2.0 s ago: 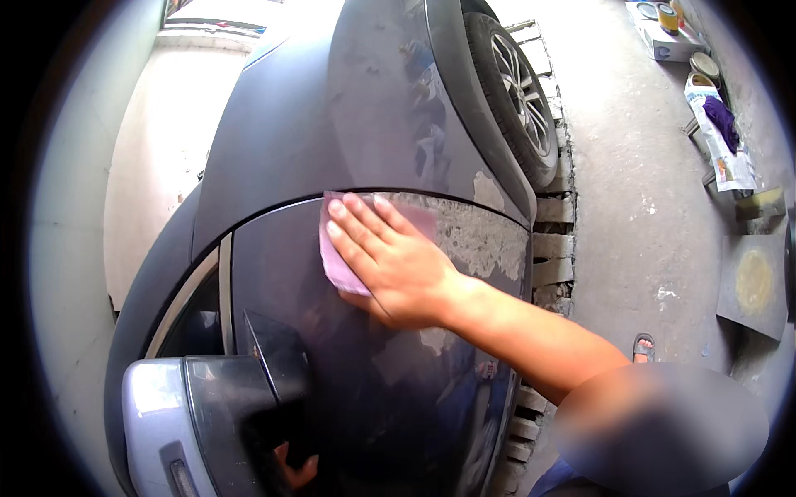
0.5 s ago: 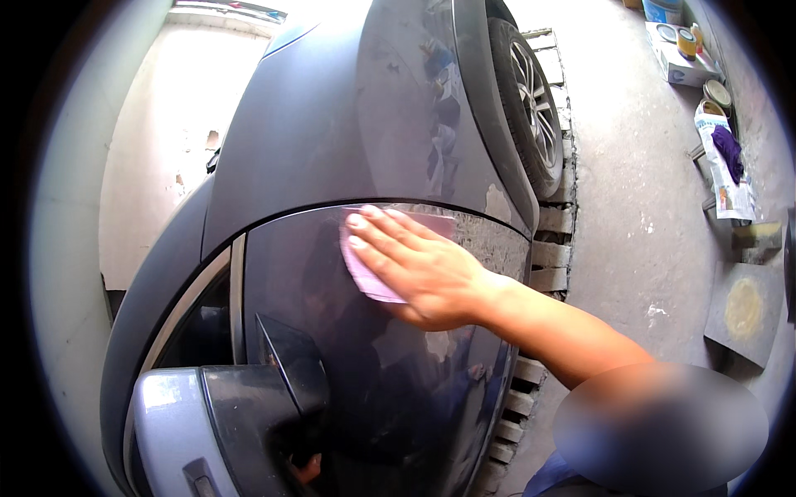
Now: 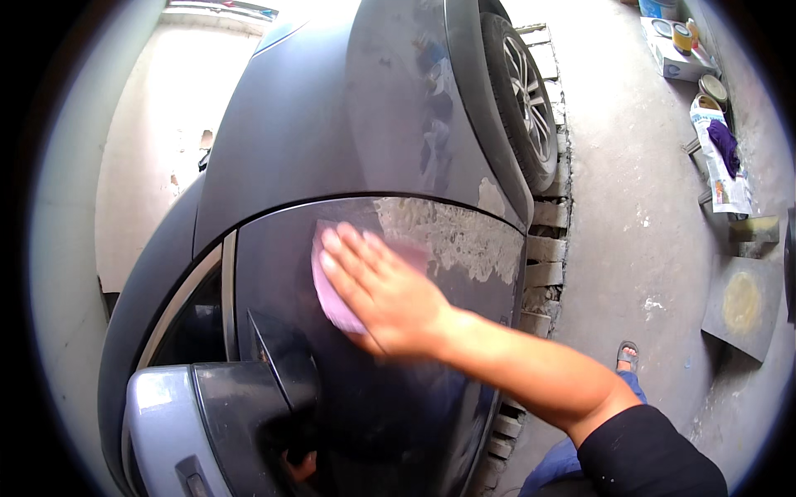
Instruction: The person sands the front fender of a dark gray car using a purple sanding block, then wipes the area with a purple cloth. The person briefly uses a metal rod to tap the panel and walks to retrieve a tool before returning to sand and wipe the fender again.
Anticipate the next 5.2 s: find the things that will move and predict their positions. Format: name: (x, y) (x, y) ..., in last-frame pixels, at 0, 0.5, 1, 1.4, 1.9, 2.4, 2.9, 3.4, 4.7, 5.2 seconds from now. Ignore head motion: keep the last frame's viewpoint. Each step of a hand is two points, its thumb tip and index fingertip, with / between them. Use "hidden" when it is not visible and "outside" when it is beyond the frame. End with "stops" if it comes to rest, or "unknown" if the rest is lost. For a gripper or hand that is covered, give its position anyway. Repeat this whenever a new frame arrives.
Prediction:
purple sandpaper sheet: (359, 273) (392, 354) (379, 298) (408, 286) (446, 332) (458, 339) (458, 337) (457, 335) (499, 268) (484, 307)
left hand: (302, 458)/(282, 436) (297, 455)/(275, 432) (292, 456)/(269, 425) (285, 455)/(262, 421) (281, 454)/(252, 420) (293, 452)/(259, 420) (299, 444)/(262, 405) (289, 450)/(252, 413) stops
right hand: (353, 322)/(330, 259) (385, 390)/(367, 339) (368, 342)/(355, 280) (388, 322)/(390, 263) (419, 363)/(441, 311) (429, 361)/(458, 319) unknown

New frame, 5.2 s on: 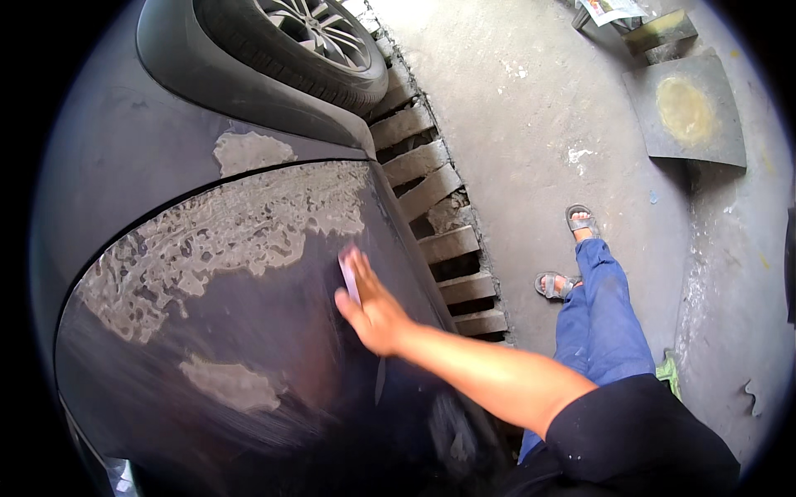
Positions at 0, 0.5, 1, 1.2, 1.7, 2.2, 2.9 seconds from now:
purple sandpaper sheet: (352, 276) (351, 256) (338, 221) (328, 347) (288, 239) (255, 295) (230, 336)
right hand: (338, 296)/(349, 255) (335, 274)/(349, 235) (317, 236)/(341, 194) (312, 398)/(304, 331) (266, 275)/(280, 204) (246, 350)/(224, 273) (244, 408)/(201, 331)

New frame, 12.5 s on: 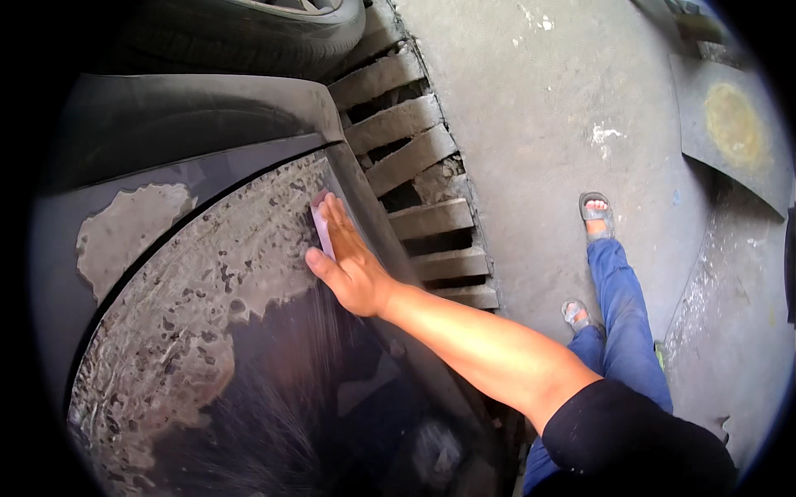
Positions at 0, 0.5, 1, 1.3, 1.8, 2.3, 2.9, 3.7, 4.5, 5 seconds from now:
purple sandpaper sheet: (326, 227) (357, 336) (357, 338) (310, 274) (320, 290) (538, 213) (618, 213) (585, 257) (570, 331) (535, 355)
right hand: (317, 266)/(329, 212) (354, 373)/(356, 310) (351, 370)/(354, 311) (301, 310)/(297, 227) (314, 322)/(292, 249) (550, 227)/(533, 211) (626, 219)/(609, 213) (592, 267)/(581, 257) (576, 337)/(576, 327) (540, 360)/(538, 350)

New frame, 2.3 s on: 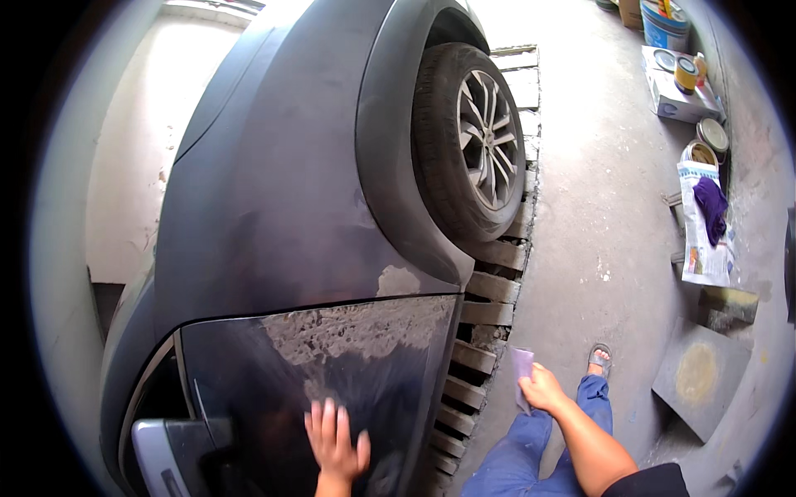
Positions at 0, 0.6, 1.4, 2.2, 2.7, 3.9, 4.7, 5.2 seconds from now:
purple sandpaper sheet: (522, 374) (558, 393) (534, 406) (509, 451) (478, 463) (474, 478) (598, 443) (627, 322)
left hand: (362, 434)/(342, 411) (381, 230)/(353, 182) (412, 269)/(393, 227) (481, 466)/(480, 464) (462, 476)/(458, 474) (452, 471)/(457, 472) (573, 449)/(570, 447) (604, 329)/(598, 325)
right hand: (523, 380)/(522, 373) (558, 395)/(555, 392) (534, 410)/(533, 406) (510, 454)/(513, 452) (480, 467)/(482, 462) (478, 482)/(477, 476) (600, 457)/(599, 444) (636, 344)/(632, 337)

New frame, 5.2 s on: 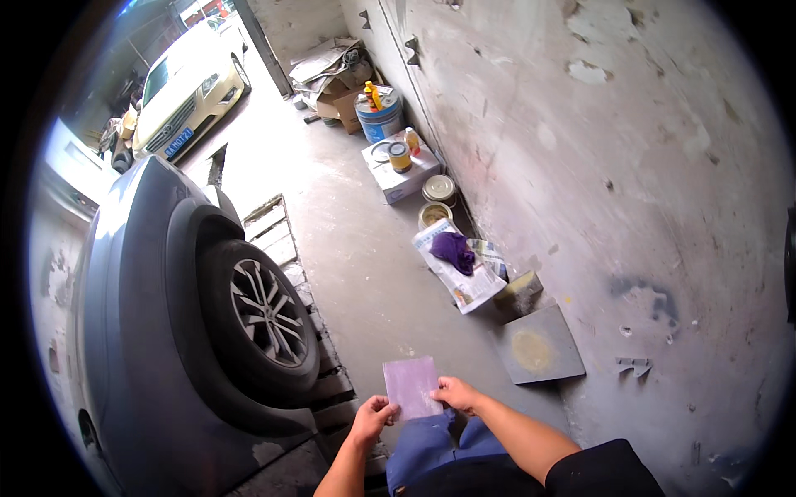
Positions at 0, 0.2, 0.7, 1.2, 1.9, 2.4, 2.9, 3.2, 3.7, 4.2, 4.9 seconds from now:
purple sandpaper sheet: (412, 388) (377, 348) (320, 238) (282, 163) (253, 117) (222, 123) (189, 134) (170, 145) (143, 177) (119, 206) (109, 261)
left hand: (396, 404)/(393, 403) (358, 373)/(356, 366) (301, 255)/(302, 257) (265, 178)/(264, 182) (242, 123)/(241, 127) (215, 128)/(216, 132) (182, 140)/(185, 143) (165, 151)/(167, 154) (140, 183)/(142, 184) (117, 212)/(118, 213) (108, 259)/(109, 262)
right hand: (429, 394)/(426, 391) (395, 355)/(396, 355) (336, 243)/(339, 246) (290, 165)/(293, 169) (260, 114)/(263, 117) (230, 115)/(233, 117) (192, 129)/(194, 131) (172, 140)/(174, 143) (143, 171)/(145, 173) (120, 201)/(122, 203) (108, 235)/(110, 236)

